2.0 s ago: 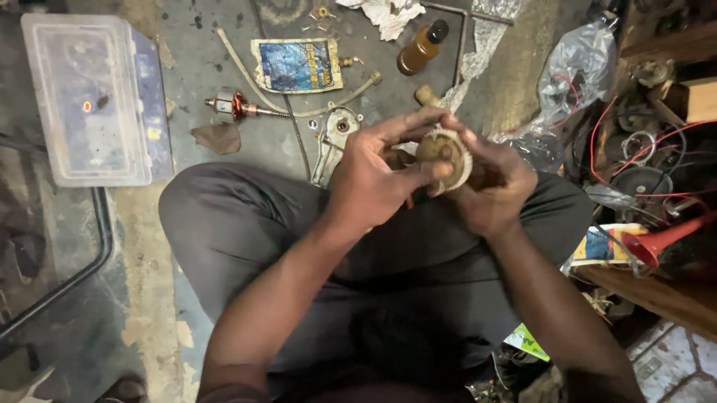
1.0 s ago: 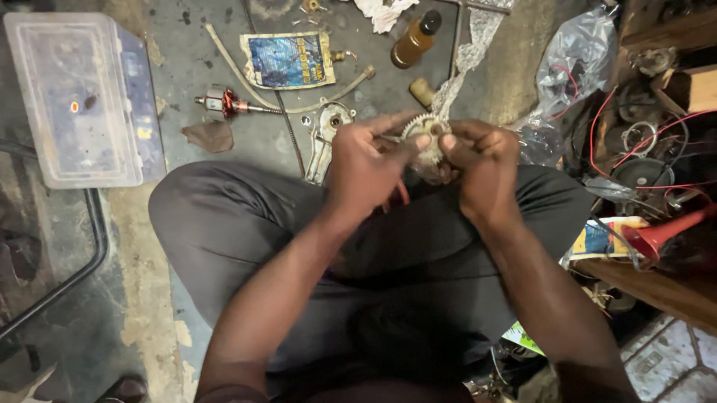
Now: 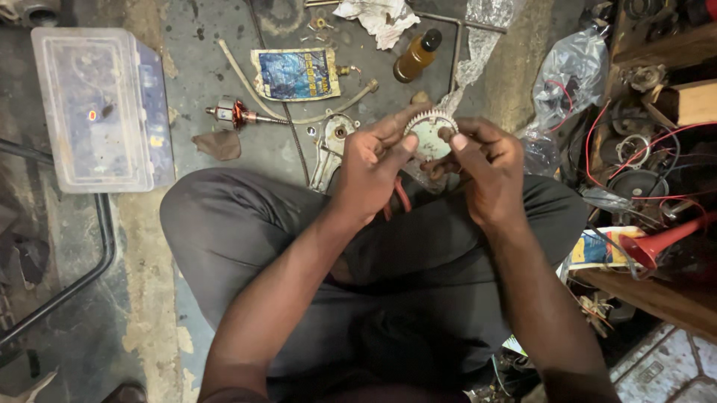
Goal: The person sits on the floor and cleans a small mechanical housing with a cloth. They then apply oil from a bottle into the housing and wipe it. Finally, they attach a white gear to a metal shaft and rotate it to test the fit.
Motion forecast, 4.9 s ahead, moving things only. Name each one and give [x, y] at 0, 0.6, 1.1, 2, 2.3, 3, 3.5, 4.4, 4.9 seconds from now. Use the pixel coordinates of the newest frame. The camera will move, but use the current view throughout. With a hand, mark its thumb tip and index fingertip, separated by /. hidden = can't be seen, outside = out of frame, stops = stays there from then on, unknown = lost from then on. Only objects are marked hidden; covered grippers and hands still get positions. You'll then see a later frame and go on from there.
white plastic gear: [431, 133] [431, 137] [430, 135] [441, 143] [447, 153] [456, 155] [443, 161] [430, 156] [380, 135]
metal shaft with round plate: [432, 138] [432, 142] [430, 134] [442, 134] [448, 144] [458, 166] [430, 160] [460, 157] [486, 150]
left hand: [415, 141]/[426, 107] [418, 146]/[423, 114] [424, 153]/[429, 107] [426, 155]/[428, 132] [444, 167]/[437, 139] [462, 200]/[455, 129] [449, 192]/[447, 124] [445, 188]/[435, 118] [405, 144]/[414, 111]
right hand: [457, 139]/[445, 129] [450, 134]/[443, 138] [444, 146]/[444, 122] [466, 153]/[463, 137] [470, 155]/[468, 147] [479, 156]/[471, 143] [456, 158]/[451, 133] [473, 137]/[468, 138] [486, 145]/[485, 131]

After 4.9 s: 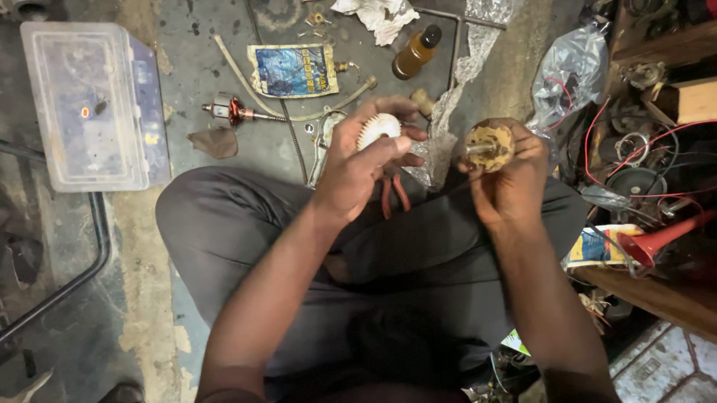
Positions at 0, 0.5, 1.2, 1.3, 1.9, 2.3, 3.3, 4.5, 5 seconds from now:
white plastic gear: [379, 133] [400, 151] [401, 152] [401, 151] [400, 144] [399, 146] [402, 150] [400, 151] [412, 150]
metal shaft with round plate: [486, 148] [467, 145] [445, 155] [447, 154] [434, 157] [438, 158] [435, 171] [442, 160] [432, 163]
left hand: [404, 143]/[413, 109] [440, 169]/[443, 119] [387, 108]/[433, 123] [386, 107]/[431, 123] [379, 120]/[425, 118] [377, 116]/[429, 114] [370, 116]/[426, 127] [369, 117]/[420, 121] [393, 129]/[436, 123]
right hand: [486, 143]/[485, 129] [480, 145]/[477, 132] [472, 140]/[476, 142] [474, 141]/[477, 141] [464, 143]/[467, 143] [469, 143]/[472, 145] [455, 146]/[452, 144] [470, 141]/[471, 143] [458, 149]/[459, 149]

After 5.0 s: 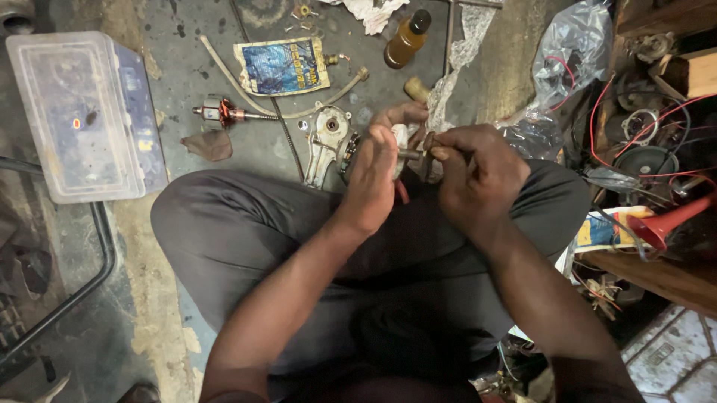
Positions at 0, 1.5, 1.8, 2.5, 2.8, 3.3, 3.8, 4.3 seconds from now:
white plastic gear: [399, 143] [439, 147] [435, 146] [430, 137] [424, 139] [421, 145] [426, 142] [377, 114]
metal shaft with round plate: [421, 156] [445, 153] [442, 152] [432, 147] [425, 140] [422, 145] [426, 142] [387, 110]
left hand: [376, 123]/[424, 114] [426, 183]/[443, 113] [422, 183]/[439, 114] [424, 154]/[433, 113] [412, 142]/[423, 109] [411, 142]/[420, 115] [411, 141]/[419, 117] [371, 122]/[364, 82]
right hand: [447, 139]/[448, 140] [459, 134]/[467, 135] [458, 134]/[469, 137] [439, 136]/[459, 139] [441, 147]/[446, 121] [438, 143]/[439, 139] [438, 143]/[449, 142] [418, 162]/[428, 138]

